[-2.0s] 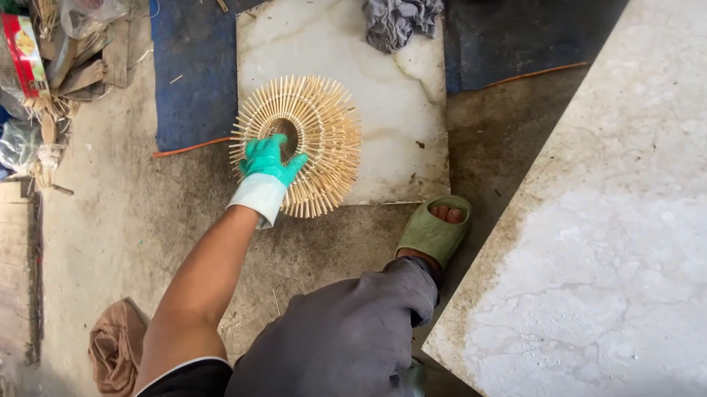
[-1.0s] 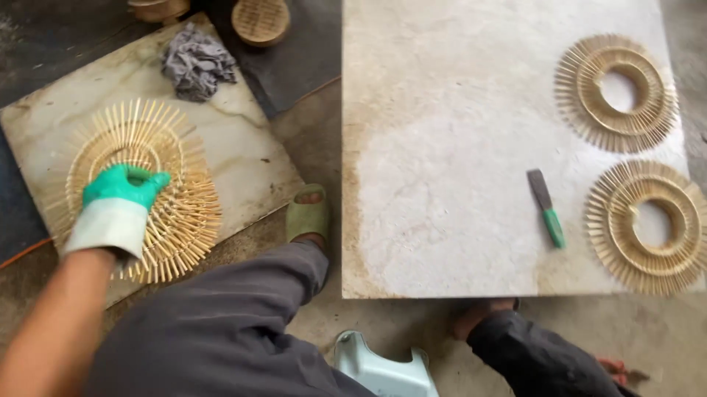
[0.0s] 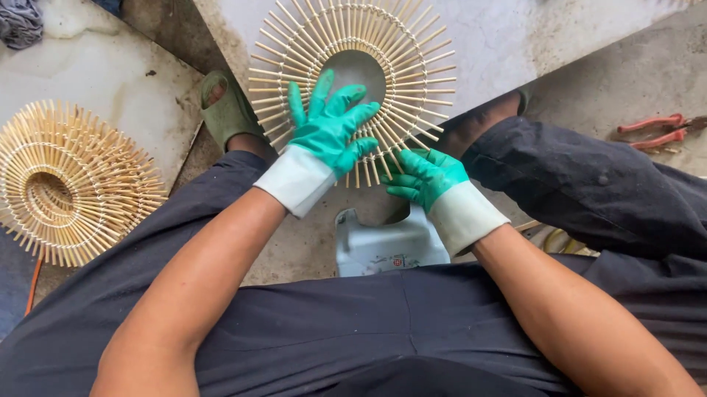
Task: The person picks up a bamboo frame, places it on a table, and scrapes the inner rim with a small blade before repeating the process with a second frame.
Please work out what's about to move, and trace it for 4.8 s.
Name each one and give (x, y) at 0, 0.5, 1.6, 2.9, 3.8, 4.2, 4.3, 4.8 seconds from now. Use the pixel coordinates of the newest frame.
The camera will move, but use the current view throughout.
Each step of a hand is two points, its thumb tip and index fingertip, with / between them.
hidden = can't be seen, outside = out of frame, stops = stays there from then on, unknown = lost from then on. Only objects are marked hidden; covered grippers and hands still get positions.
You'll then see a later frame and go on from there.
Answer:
left hand: (374, 147)/(374, 106) (365, 151)/(369, 113) (369, 142)/(372, 110) (359, 138)/(369, 113) (372, 141)/(377, 110) (366, 140)/(370, 113) (352, 138)/(359, 114) (368, 139)/(374, 108)
right hand: (407, 152)/(401, 151) (408, 155)/(402, 155) (408, 149)/(400, 150) (420, 140)/(409, 142) (413, 141)/(404, 142) stops

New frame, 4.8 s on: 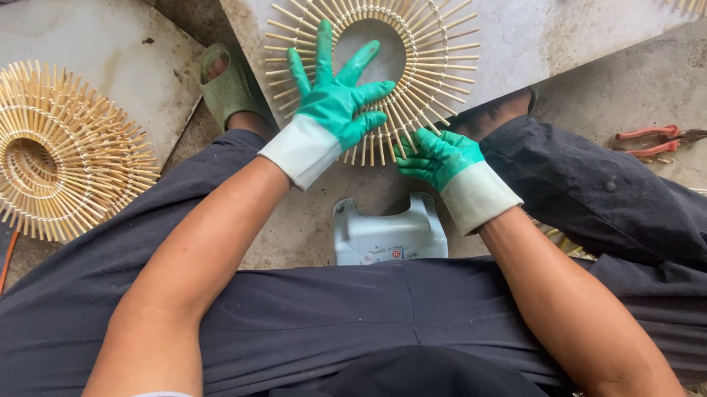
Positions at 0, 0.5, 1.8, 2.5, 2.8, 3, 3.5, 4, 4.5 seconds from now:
left hand: (381, 126)/(389, 94) (367, 121)/(385, 92) (383, 129)/(390, 92) (375, 125)/(389, 92) (375, 122)/(389, 94) (390, 129)/(398, 90) (381, 124)/(389, 92) (387, 123)/(390, 92) (387, 124)/(383, 96)
right hand: (426, 133)/(413, 134) (426, 136)/(415, 138) (419, 137)/(406, 138) (425, 137)/(412, 140) (427, 136)/(414, 138) (425, 136)/(414, 139) (425, 135)/(412, 138) (427, 133)/(414, 139) (415, 144)/(405, 145)

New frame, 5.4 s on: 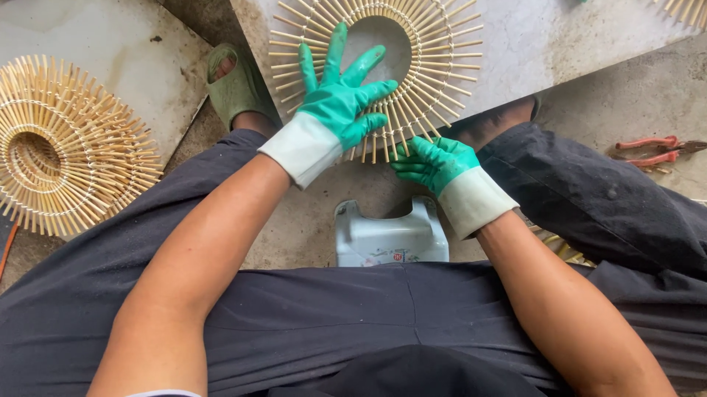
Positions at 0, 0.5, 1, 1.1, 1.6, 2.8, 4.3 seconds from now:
left hand: (382, 126)/(392, 90) (389, 127)/(398, 88) (363, 119)/(378, 100) (366, 116)/(384, 100) (380, 124)/(394, 96) (392, 126)/(401, 90) (299, 29)/outside
right hand: (420, 142)/(408, 143) (427, 133)/(414, 138) (431, 135)/(417, 138) (431, 134)/(420, 138) (432, 135)/(419, 138) (435, 131)/(424, 137) outside

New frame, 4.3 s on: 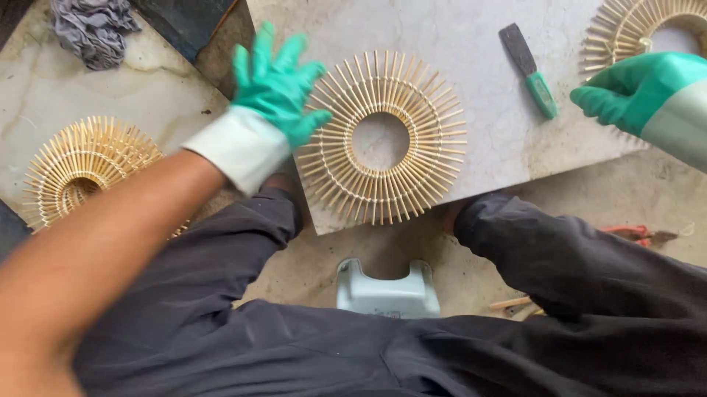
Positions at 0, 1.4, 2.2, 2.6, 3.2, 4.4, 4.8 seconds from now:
green-handled scraper blade: (529, 72) (411, 137) (411, 116) (408, 125) stops
left hand: (326, 121)/(321, 69) (363, 128)/(344, 52) (362, 129)/(333, 47) (364, 124)/(347, 49) (363, 121)/(357, 45) stops
right hand: (552, 113)/(562, 107) (391, 118)/(386, 133) (389, 99)/(389, 118) (385, 107)/(384, 125) (391, 107)/(387, 122) (387, 104)/(387, 126) (392, 101)/(389, 121)

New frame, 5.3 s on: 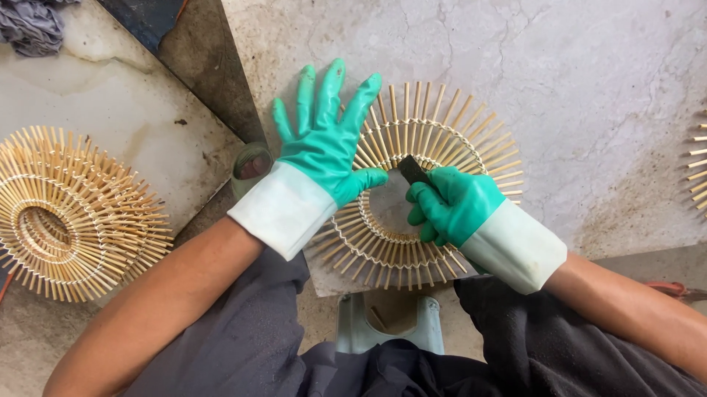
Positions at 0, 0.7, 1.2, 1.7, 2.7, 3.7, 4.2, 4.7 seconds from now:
left hand: (384, 186)/(374, 80) (385, 184)/(378, 79) (379, 186)/(367, 78) (382, 183)/(379, 71) (379, 188)/(361, 82) stops
right hand: (416, 189)/(413, 201) (424, 185)/(413, 201) (416, 185)/(413, 210) (417, 187)/(411, 207) (415, 184)/(411, 207) (429, 176)/(422, 196) (413, 182)/(412, 206) (417, 180)/(416, 209)

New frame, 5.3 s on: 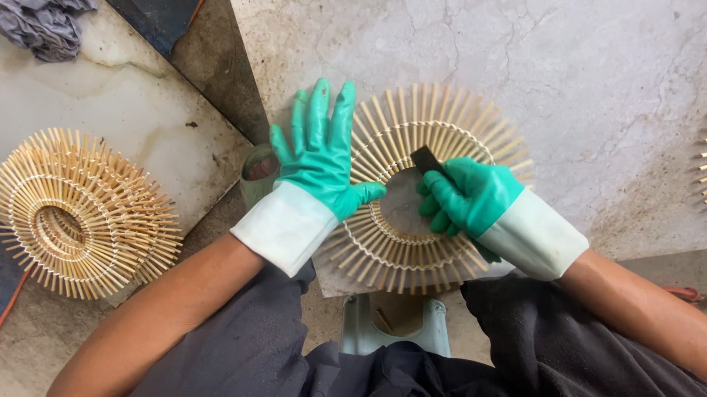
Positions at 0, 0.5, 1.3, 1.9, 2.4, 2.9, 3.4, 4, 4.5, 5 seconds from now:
green-handled scraper blade: (456, 205) (452, 215) (458, 209) (459, 216) (453, 221) stops
left hand: (384, 196)/(345, 87) (388, 193)/(363, 89) (385, 197)/(350, 87) (387, 192)/(364, 84) (388, 195)/(353, 85) (385, 193)/(365, 90) (387, 192)/(378, 85) (387, 201)/(351, 90) (387, 197)/(366, 92) (390, 197)/(386, 88)

